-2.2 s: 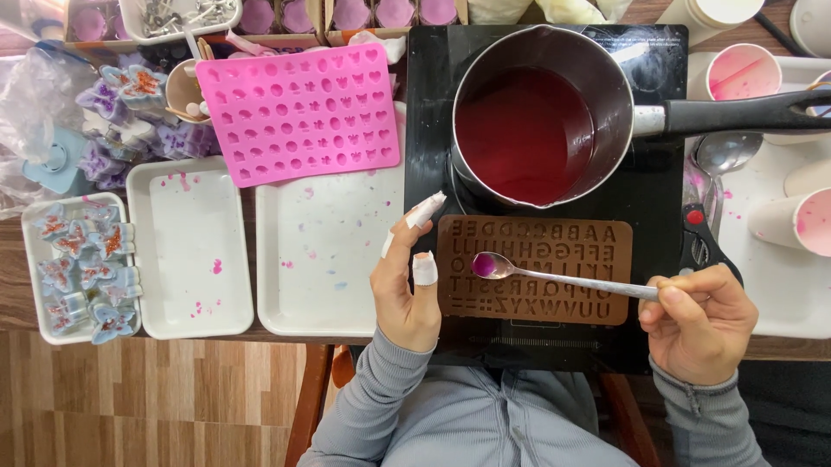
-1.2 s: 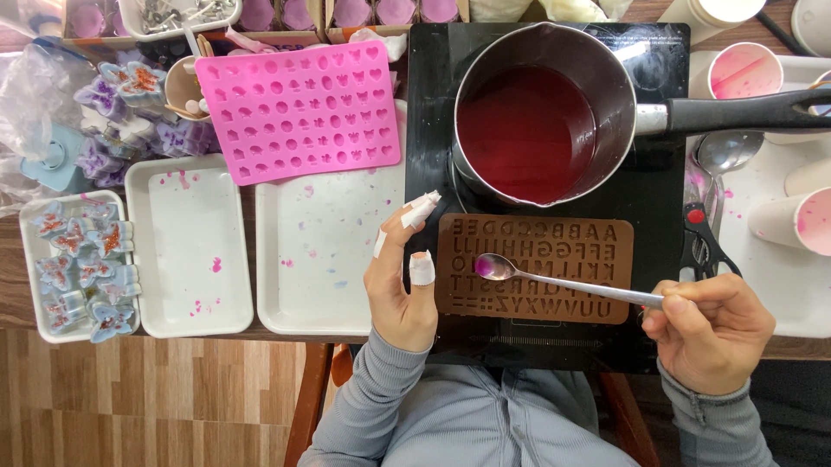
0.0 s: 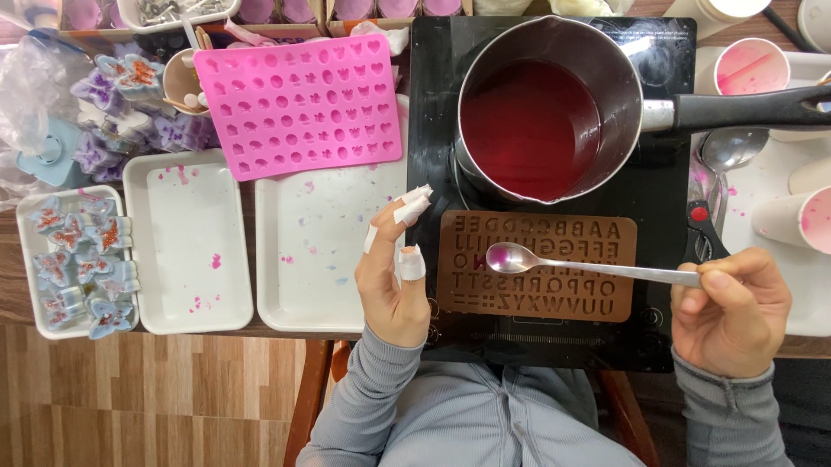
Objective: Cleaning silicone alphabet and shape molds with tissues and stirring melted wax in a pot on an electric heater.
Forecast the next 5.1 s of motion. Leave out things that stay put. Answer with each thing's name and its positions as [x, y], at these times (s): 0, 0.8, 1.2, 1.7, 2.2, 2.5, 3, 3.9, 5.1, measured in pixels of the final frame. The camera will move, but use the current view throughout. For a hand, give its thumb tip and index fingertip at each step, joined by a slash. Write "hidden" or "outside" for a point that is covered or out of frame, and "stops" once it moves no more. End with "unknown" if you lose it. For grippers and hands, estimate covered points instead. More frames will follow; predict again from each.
long-handled metal spoon: [595, 267] [589, 260] [591, 267] [588, 274] [584, 280] [578, 288] [606, 276] [578, 163] [614, 205]
left hand: [414, 242]/[419, 202] [414, 242]/[424, 205] [410, 246]/[421, 208] [406, 246]/[419, 211] [406, 246]/[417, 210] [409, 246]/[419, 210] [409, 247]/[419, 212] [406, 247]/[419, 214] [444, 257]/[406, 186]
right hand: [716, 273]/[712, 291] [695, 275]/[698, 290] [703, 284]/[701, 290] [695, 294]/[699, 290] [684, 304]/[689, 303] [665, 320]/[683, 312] [719, 305]/[730, 301] [677, 169]/[678, 184] [765, 231]/[755, 241]

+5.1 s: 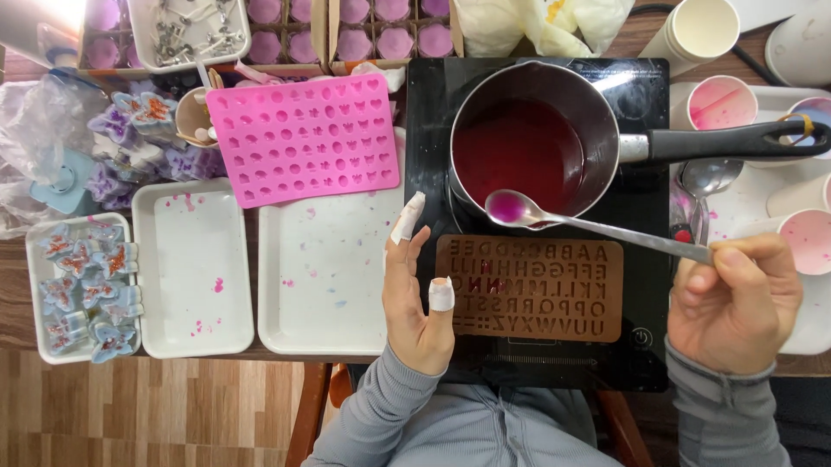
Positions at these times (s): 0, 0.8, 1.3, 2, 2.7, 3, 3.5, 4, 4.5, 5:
long-handled metal spoon: [599, 228] [594, 291] [590, 286] [594, 290] [594, 289] [593, 289] [597, 291] [609, 290] [606, 293] [592, 294]
left hand: [442, 276]/[407, 212] [433, 272]/[399, 216] [427, 272]/[396, 216] [426, 273]/[395, 217] [428, 272]/[399, 220] [427, 272]/[398, 221] [424, 273]/[395, 224] [420, 271]/[394, 222] [419, 271]/[393, 222] [421, 272]/[400, 221]
right hand: [734, 251]/[725, 260] [704, 308]/[702, 319] [692, 298]/[691, 312] [700, 305]/[700, 316] [698, 306]/[698, 317] [697, 307]/[697, 317] [705, 306]/[705, 316] [719, 308]/[720, 322] [717, 310]/[720, 322] [699, 309]/[704, 324]

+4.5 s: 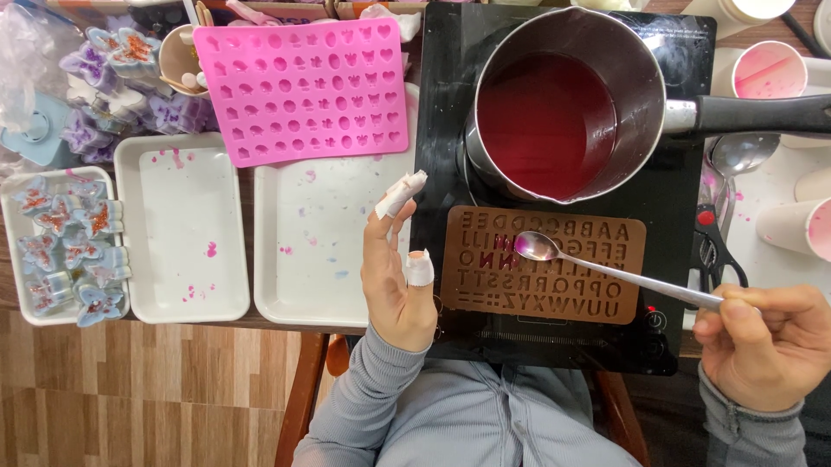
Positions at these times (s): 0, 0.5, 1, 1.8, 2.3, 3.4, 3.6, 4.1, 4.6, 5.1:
long-handled metal spoon: [619, 274] [604, 274] [606, 279] [647, 257] [637, 160] [570, 170] [571, 172] [555, 159] [582, 160] [613, 213]
left hand: [421, 249]/[393, 192] [423, 250]/[401, 191] [425, 249]/[399, 189] [421, 249]/[395, 189] [439, 248]/[414, 178] [436, 250]/[417, 182] [432, 247]/[416, 183] [416, 248]/[404, 184] stops
right hand: [740, 298]/[742, 311] [722, 297]/[725, 312] [721, 315]/[731, 322] [790, 274]/[782, 291] [786, 212]/[788, 215] [652, 200]/[653, 208] [642, 203]/[640, 212] [656, 207]/[656, 214] [695, 219]/[700, 222] [756, 275]/[747, 295]

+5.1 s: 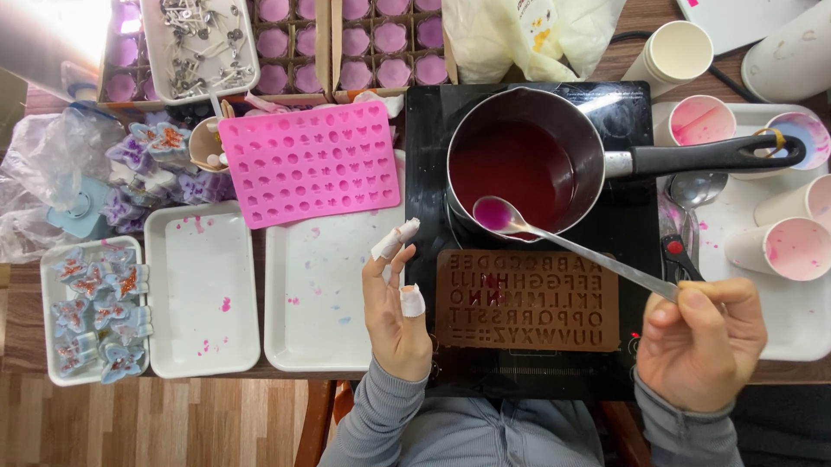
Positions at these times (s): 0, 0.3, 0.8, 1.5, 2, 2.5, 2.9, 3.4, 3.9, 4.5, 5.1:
long-handled metal spoon: [576, 248] [584, 292] [554, 305] [545, 306] [546, 307] [557, 301] [579, 286] [567, 288] [568, 295] [568, 296] [589, 281]
right hand: [699, 292]/[694, 310] [705, 324]/[697, 332] [656, 320]/[652, 329] [639, 315]/[633, 320] [641, 317]/[637, 320] [653, 312]/[648, 315] [678, 304]/[679, 313] [663, 301]/[662, 311] [664, 307]/[662, 319] [665, 311]/[664, 320] [690, 296]/[689, 309]

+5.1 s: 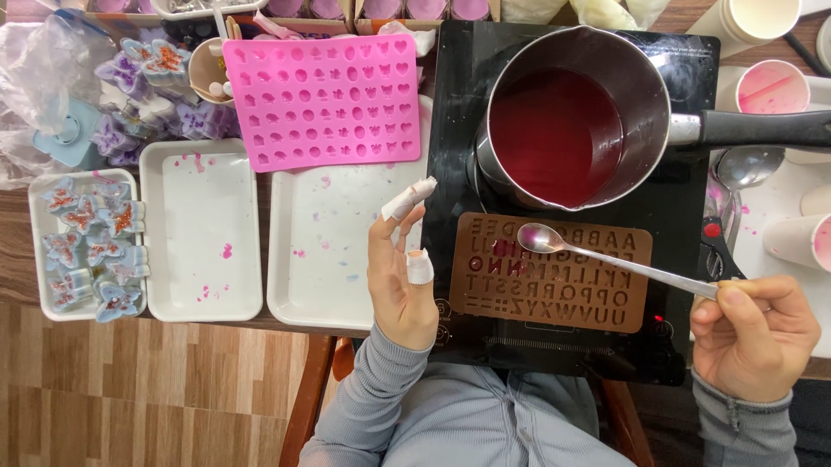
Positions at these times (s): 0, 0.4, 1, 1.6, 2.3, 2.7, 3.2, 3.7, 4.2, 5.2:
long-handled metal spoon: [618, 262] [617, 262] [609, 263] [604, 270] [586, 285] [582, 284] [581, 287] [669, 235] [607, 157] [572, 165]
left hand: [419, 249]/[406, 192] [416, 246]/[405, 191] [419, 247]/[409, 191] [418, 245]/[410, 189] [415, 246]/[410, 193] [414, 247]/[409, 194] [413, 246]/[408, 193] [416, 248]/[409, 192] [441, 240]/[436, 186] [454, 241]/[440, 182]
right hand: [733, 291]/[730, 304] [726, 292]/[725, 304] [717, 294]/[717, 304] [707, 305]/[709, 307] [661, 338]/[686, 327] [655, 340]/[677, 330] [656, 338]/[679, 331] [810, 294]/[789, 312] [721, 188]/[725, 203] [678, 200]/[679, 204]

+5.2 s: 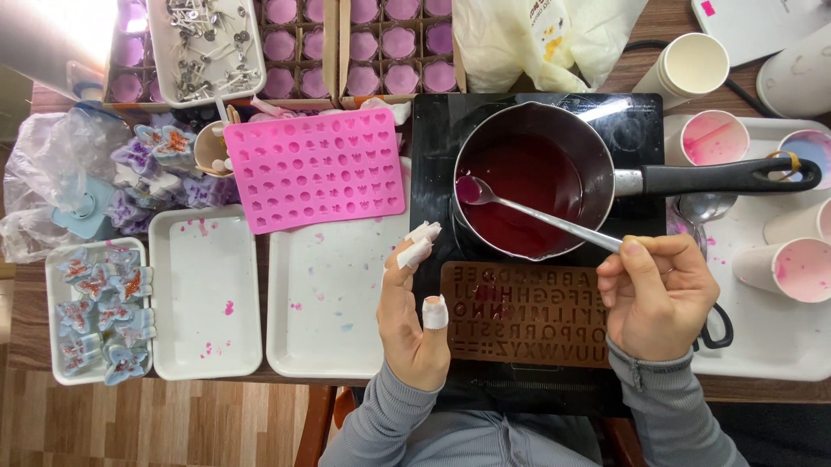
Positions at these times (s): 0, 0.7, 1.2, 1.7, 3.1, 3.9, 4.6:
long-handled metal spoon: [540, 217] [563, 214] [600, 251] [598, 306] [592, 319] [590, 317] [601, 322]
left hand: [439, 290]/[424, 240] [443, 298]/[415, 236] [434, 298]/[407, 237] [417, 294]/[391, 239] [432, 296]/[410, 240] [423, 289]/[411, 241] [419, 292]/[412, 250]
right hand: [633, 243]/[634, 247] [668, 255]/[667, 263] [726, 294]/[718, 303] [718, 333]/[711, 337] [695, 336]/[691, 345] [698, 334]/[693, 339] [704, 342]/[702, 347]

